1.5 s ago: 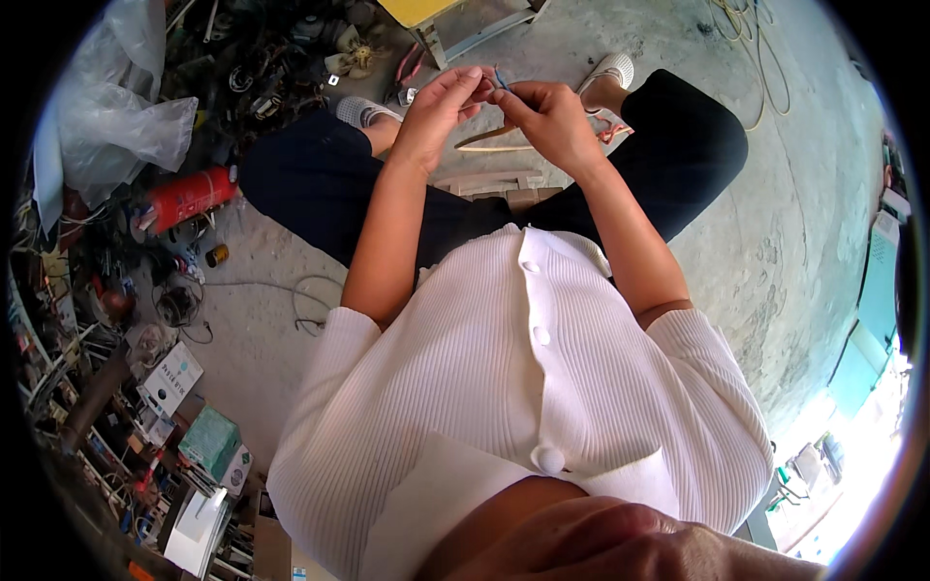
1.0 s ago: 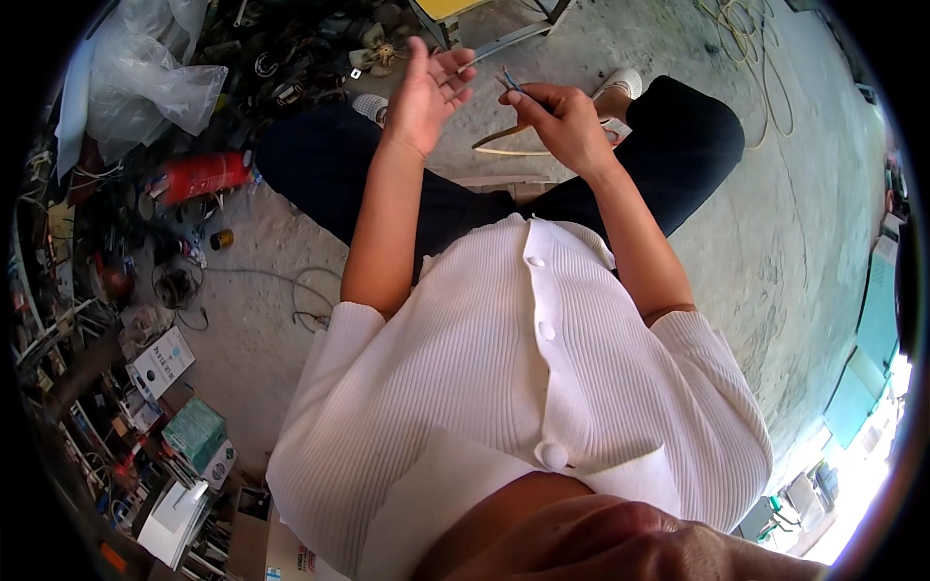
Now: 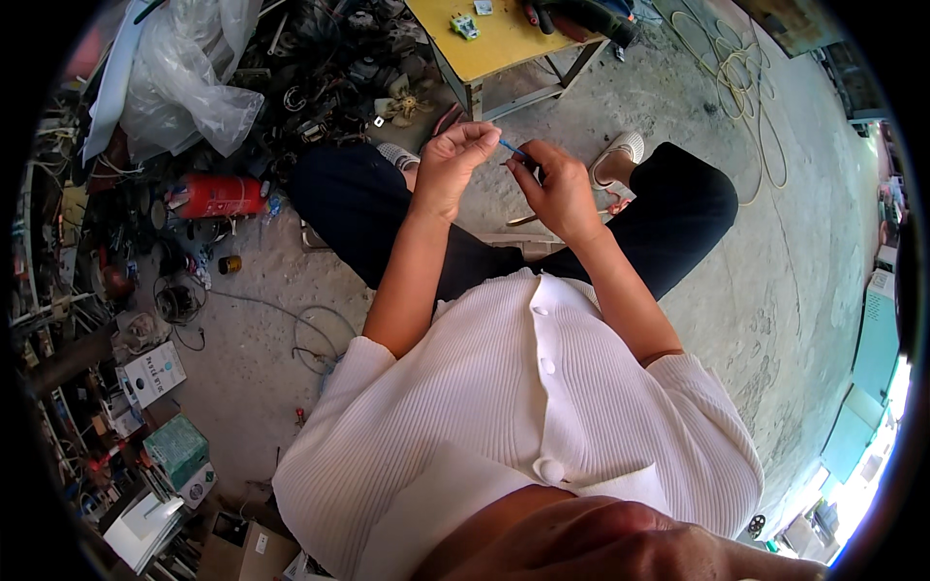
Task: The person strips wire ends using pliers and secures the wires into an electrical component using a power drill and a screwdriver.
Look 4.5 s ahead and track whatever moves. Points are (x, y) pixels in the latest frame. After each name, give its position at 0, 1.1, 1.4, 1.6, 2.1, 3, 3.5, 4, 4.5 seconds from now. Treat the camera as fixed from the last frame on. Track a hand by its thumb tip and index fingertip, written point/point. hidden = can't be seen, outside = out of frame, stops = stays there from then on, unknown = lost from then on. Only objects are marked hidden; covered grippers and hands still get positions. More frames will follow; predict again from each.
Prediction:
beige cable with blue and brown wires: (529, 219) (547, 201) (549, 199) (548, 201) (547, 204) (517, 213) (521, 210) (529, 208) (530, 203)
left hand: (493, 137)/(494, 131) (491, 106)/(508, 112) (516, 131)/(528, 134) (531, 154)/(529, 140) (512, 138)/(503, 135) (527, 126)/(543, 122) (526, 141)/(529, 140) (529, 150)/(530, 150) (525, 152)/(527, 164)
right hand: (512, 165)/(523, 157) (546, 135)/(533, 140) (563, 123)/(553, 134) (564, 122)/(554, 134) (542, 136)/(534, 137) (534, 140)/(527, 136) (555, 141)/(552, 126) (563, 152)/(559, 144) (555, 158)/(555, 150)

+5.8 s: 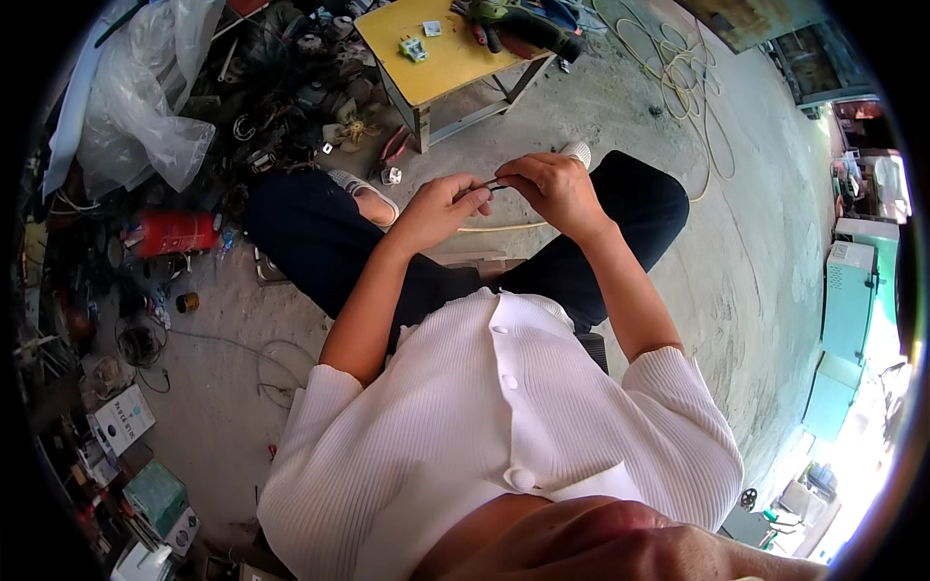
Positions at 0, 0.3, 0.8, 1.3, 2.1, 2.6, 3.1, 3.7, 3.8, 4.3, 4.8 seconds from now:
beige cable with blue and brown wires: (480, 229) (452, 228) (411, 190) (395, 172) (412, 198) (433, 202) (362, 168) (342, 142) (343, 130) (369, 142) (430, 171)
red-handled pliers: (391, 151) (391, 151) (391, 151) (391, 151) (391, 151) (391, 151) (391, 151) (391, 151) (386, 152) (356, 147) (402, 106)
green and black power drill: (520, 26) (520, 26) (512, 16) outside (549, 23) stops
left hand: (485, 196)/(486, 197) (451, 178)/(452, 181) (423, 130)/(435, 130) (400, 122)/(411, 121) (415, 132)/(428, 133) (440, 157)/(450, 164) (312, 137)/(326, 130) (340, 139)/(356, 140) (343, 138)/(358, 141) (365, 144)/(379, 148) (413, 166)/(427, 161)
right hand: (510, 181)/(509, 175) (542, 143)/(542, 136) (538, 45)/(554, 16) (550, 19)/(576, 2) (434, 110)/(436, 106) (448, 138)/(451, 139) (478, 200)/(476, 168) (402, 162)/(400, 158) (401, 162)/(399, 158) (379, 153)/(385, 152) (440, 126)/(433, 134)

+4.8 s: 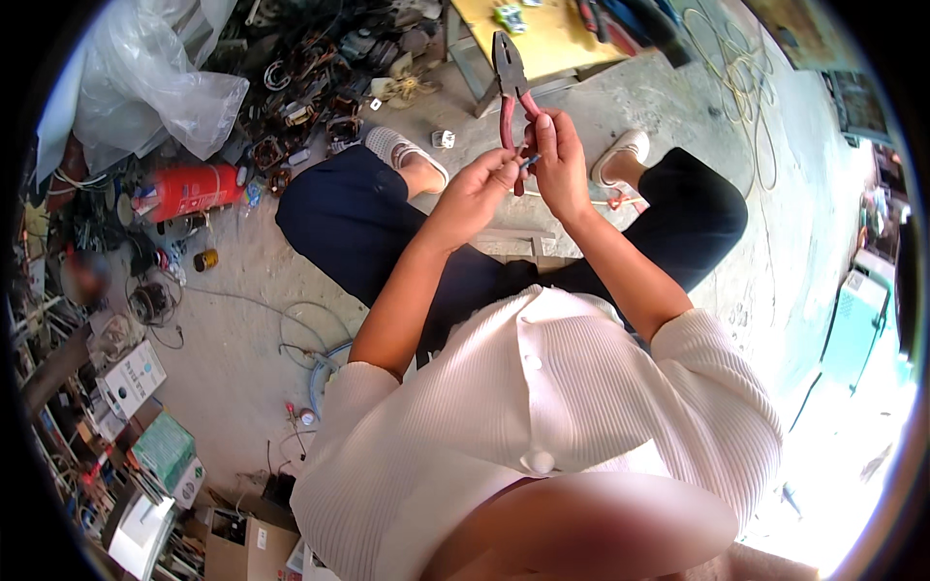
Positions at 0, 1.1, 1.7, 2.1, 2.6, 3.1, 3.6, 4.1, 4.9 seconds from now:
beige cable with blue and brown wires: (523, 168) (563, 238) (559, 243) (556, 252) (558, 256) (559, 254) (573, 250) (594, 253) (586, 253)
red-handled pliers: (514, 96) (667, 207) (620, 209) (621, 218) (626, 224) (625, 216) (631, 210) (639, 214) (628, 221)
left hand: (507, 161)/(519, 155) (594, 156)/(584, 150) (592, 169)/(584, 163) (591, 176)/(585, 176) (595, 177)/(589, 177) (591, 172)/(581, 157) (600, 185)/(595, 185) (623, 200)/(584, 203) (620, 211)/(571, 212)
right hand: (539, 118)/(527, 123) (623, 207)/(597, 186) (589, 215)/(572, 191) (586, 220)/(574, 202) (590, 221)/(571, 204) (592, 211)/(577, 206) (613, 209)/(616, 197) (617, 216)/(619, 203) (599, 225)/(595, 218)

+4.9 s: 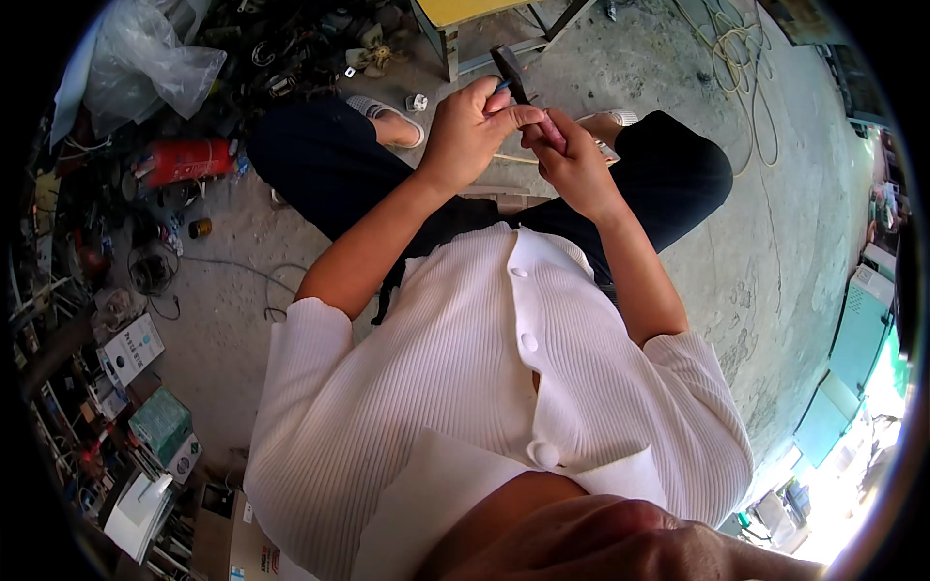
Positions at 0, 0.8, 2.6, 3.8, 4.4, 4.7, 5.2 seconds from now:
beige cable with blue and brown wires: (507, 158) (487, 158) (461, 151) (471, 158) (496, 153) (499, 159) (501, 161)
red-handled pliers: (529, 105) (564, 91) (513, 106) (514, 108) (534, 100) (531, 102) (526, 100)
left hand: (539, 112)/(486, 118) (524, 95)/(477, 97) (482, 80)/(480, 70) (486, 91)/(485, 93) (510, 101)/(501, 110) (521, 109)/(491, 117) (527, 105)/(476, 116)
right hand: (532, 140)/(526, 133) (557, 92)/(541, 91) (518, 134)/(506, 120) (522, 131)/(526, 127) (529, 119)/(540, 120) (522, 125)/(537, 130) (520, 129)/(533, 133)

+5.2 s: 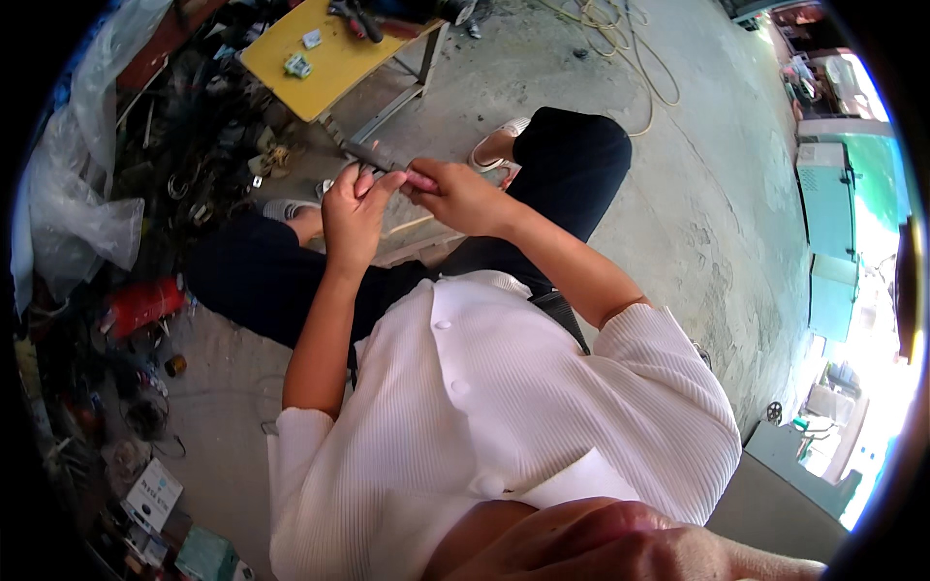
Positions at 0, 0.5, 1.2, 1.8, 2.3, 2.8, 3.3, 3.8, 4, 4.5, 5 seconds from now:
beige cable with blue and brown wires: (398, 228) (395, 229) (357, 228) (355, 218) (366, 225) (368, 245) (357, 246) (387, 236) (370, 243) (365, 242) (359, 246)
red-handled pliers: (392, 168) (415, 148) (422, 176) (389, 168) stops
left hand: (403, 168)/(362, 196) (397, 158)/(353, 196) (327, 159)/(353, 159) (350, 157)/(364, 156) (360, 164)/(386, 169) (371, 180)/(399, 185) (391, 188)/(394, 182) (388, 187)/(386, 176) (384, 180)/(389, 174) (380, 188)/(403, 196) (387, 202)/(404, 201)
right hand: (406, 190)/(421, 188) (409, 156)/(407, 172) (409, 174)/(423, 182) (401, 130)/(398, 126) (404, 146)/(377, 142) (411, 163)/(380, 158) (424, 162)/(389, 163) (412, 164)/(413, 181) (412, 167)/(403, 142) (426, 166)/(391, 171) (428, 169)/(392, 175)

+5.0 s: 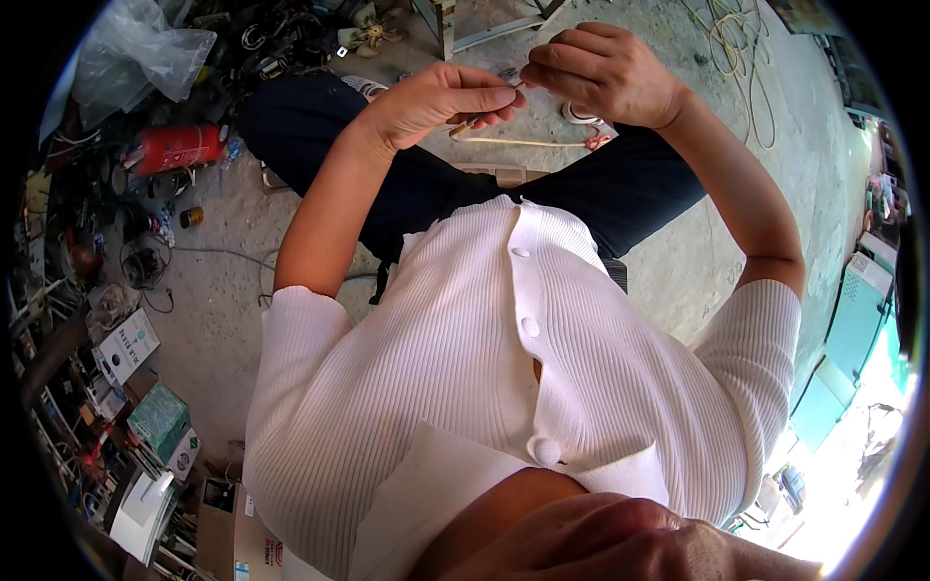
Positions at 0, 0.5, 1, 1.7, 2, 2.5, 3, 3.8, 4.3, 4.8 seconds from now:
beige cable with blue and brown wires: (458, 131) (495, 132) (456, 125) (465, 143) (462, 140) (474, 129) (471, 140) (473, 134) (496, 131) (468, 121)
left hand: (508, 97)/(519, 105) (510, 96)/(512, 82) (500, 76)/(511, 91) (497, 85)/(504, 114) (502, 88)/(519, 109) (511, 98)/(513, 94) (512, 83)/(534, 109) (522, 96)/(531, 94) (516, 101)/(524, 93) (485, 74)/(503, 79)
right hand: (558, 85)/(525, 72) (536, 91)/(538, 104) (538, 73)/(521, 39) (551, 82)/(517, 75) (554, 83)/(519, 75) (543, 86)/(529, 76) (549, 80)/(532, 73) (562, 85)/(541, 75) (549, 96)/(548, 84) (533, 58)/(518, 45)

